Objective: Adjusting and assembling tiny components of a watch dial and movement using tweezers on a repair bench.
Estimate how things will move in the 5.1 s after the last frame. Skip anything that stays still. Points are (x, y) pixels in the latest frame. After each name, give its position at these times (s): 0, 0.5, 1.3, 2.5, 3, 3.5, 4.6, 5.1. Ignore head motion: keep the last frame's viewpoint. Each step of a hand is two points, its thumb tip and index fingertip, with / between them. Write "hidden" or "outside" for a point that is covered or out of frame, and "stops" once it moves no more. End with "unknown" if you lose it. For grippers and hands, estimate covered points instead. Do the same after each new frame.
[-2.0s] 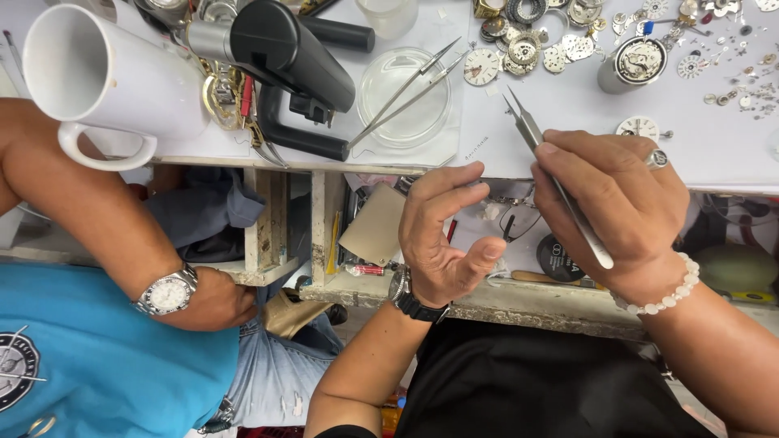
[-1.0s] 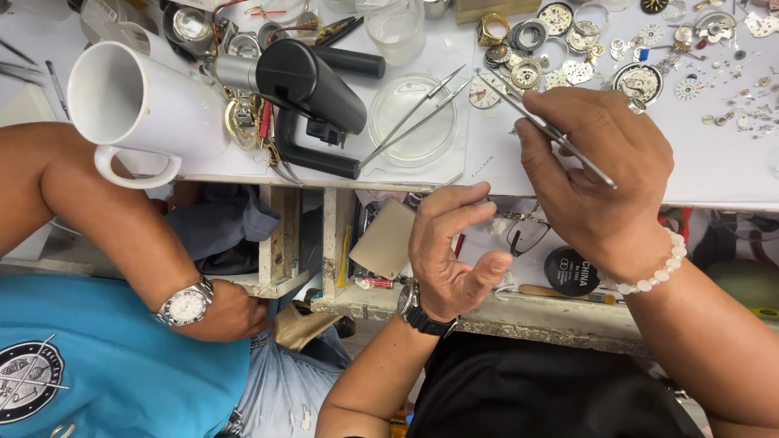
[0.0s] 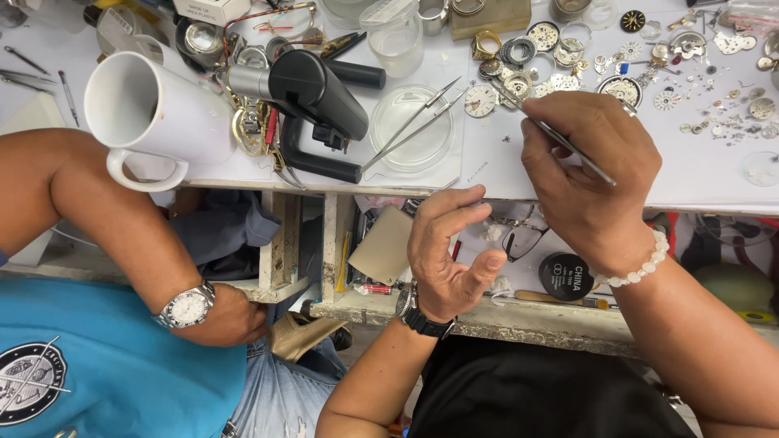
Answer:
silver fine-tipped tweezers: (551, 131) (539, 143) (551, 178) (606, 251) (595, 286) (684, 385) (682, 319) (689, 317)
tiny metal watch component: hidden hidden hidden hidden (537, 201) (526, 275) (541, 296) (548, 298)
left hand: (498, 254)/(483, 209) (498, 256)/(483, 210) (491, 260)/(479, 209) (501, 242)/(467, 190) (376, 243)/(466, 162) (394, 202)/(564, 159) (403, 217)/(581, 162) (406, 218)/(594, 166)
right hand: (536, 117)/(532, 110) (523, 135)/(516, 127) (538, 169)/(531, 158) (593, 238)/(593, 243) (590, 292)/(589, 288) (664, 381)/(676, 361) (651, 319)/(651, 298) (646, 313)/(642, 296)

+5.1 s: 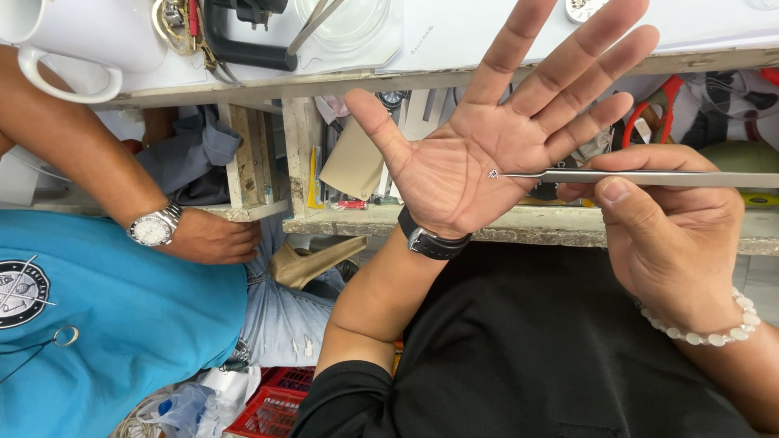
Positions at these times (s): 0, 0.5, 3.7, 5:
silver fine-tipped tweezers: (651, 179) (653, 175) outside outside
left hand: (332, 93)/(546, 4) (342, 90)/(560, 1) (430, 118)/(405, 113) (441, 130)/(425, 118)
right hand: (604, 181)/(603, 164) (619, 178)/(612, 164) outside outside

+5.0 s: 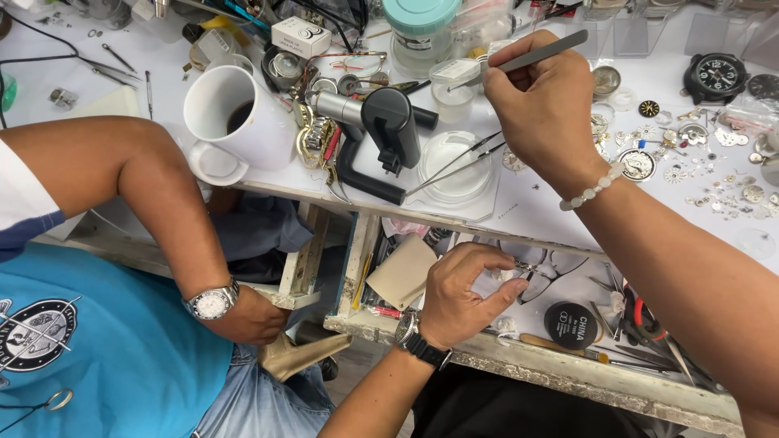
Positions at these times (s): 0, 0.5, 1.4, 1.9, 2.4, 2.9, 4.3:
silver fine-tipped tweezers: (517, 62) (520, 65) (502, 100) (500, 103) (495, 104) (496, 107) (511, 104)
right hand: (493, 72)/(492, 75) (496, 76)/(495, 72) (485, 102)/(472, 96) (484, 103)/(474, 100) (481, 104)/(470, 99) (481, 105)/(469, 104) (491, 104)/(480, 102)

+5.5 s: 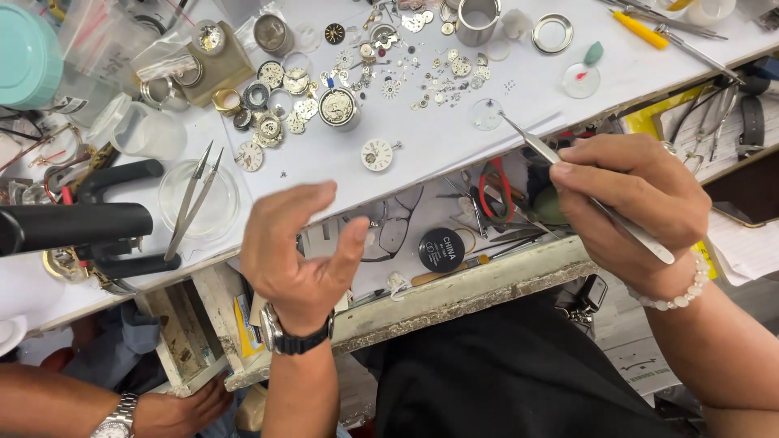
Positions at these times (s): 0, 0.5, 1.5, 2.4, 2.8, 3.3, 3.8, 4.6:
silver fine-tipped tweezers: (585, 187) (567, 176) (566, 166) (568, 160) (564, 162) (599, 160) (602, 138) (581, 149)
tiny metal watch component: (500, 113) (484, 110) (483, 108) (482, 107) (480, 118) (480, 118) (483, 111) (489, 99)
left hand: (360, 221)/(325, 195) (378, 159)/(336, 128) (379, 159)/(342, 130) (379, 159)/(343, 132) (380, 160)/(343, 133) (379, 164)/(346, 137) (377, 171)/(349, 155) (383, 169)/(353, 151)
right hand: (562, 168)/(560, 177) (544, 163)/(543, 165) (536, 147)/(546, 150) (543, 147)/(535, 157) (545, 149)/(531, 159) (551, 145)/(564, 129) (563, 125)/(574, 116) (545, 142)/(553, 135)

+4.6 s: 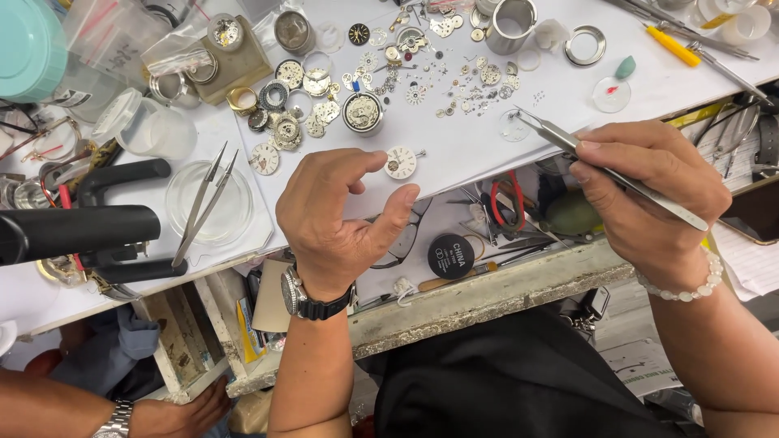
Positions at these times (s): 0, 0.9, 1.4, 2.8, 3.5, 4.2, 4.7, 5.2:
silver fine-tipped tweezers: (611, 169) (607, 206) (427, 163) (160, 128) (452, 148) (603, 179) (591, 184) (658, 162)
tiny metal watch component: (516, 112) (519, 130) hidden hidden hidden (517, 112) stops
left hand: (411, 182)/(379, 162) (412, 183)/(380, 163) (399, 209)/(375, 210) (382, 212)/(355, 206) (406, 196)/(375, 206) (421, 187)/(388, 187) stops
right hand: (573, 160)/(584, 153) (579, 186)/(583, 193) (441, 188)/(399, 169) (133, 145)/(123, 143) (439, 225)/(427, 214) (584, 169)/(579, 168) (582, 173)/(565, 180) (634, 159)/(636, 130)

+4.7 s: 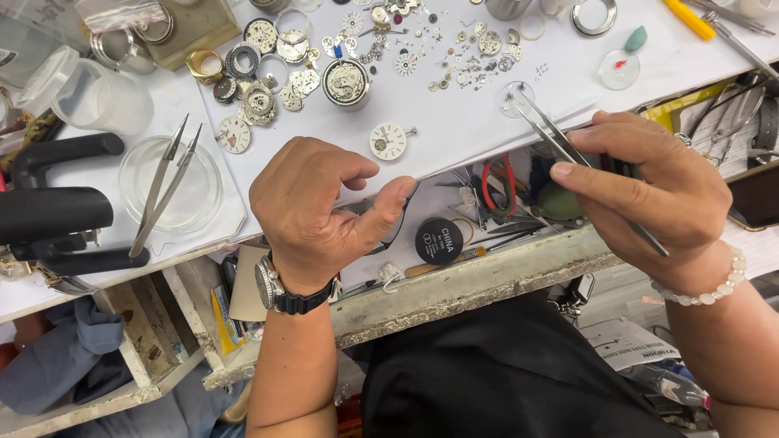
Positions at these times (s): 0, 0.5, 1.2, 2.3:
silver fine-tipped tweezers: (589, 175) (661, 152) (645, 116) (650, 113)
right hand: (579, 162)/(562, 170) (636, 148)/(640, 117) (603, 113)/(613, 102) (604, 107)/(615, 98)

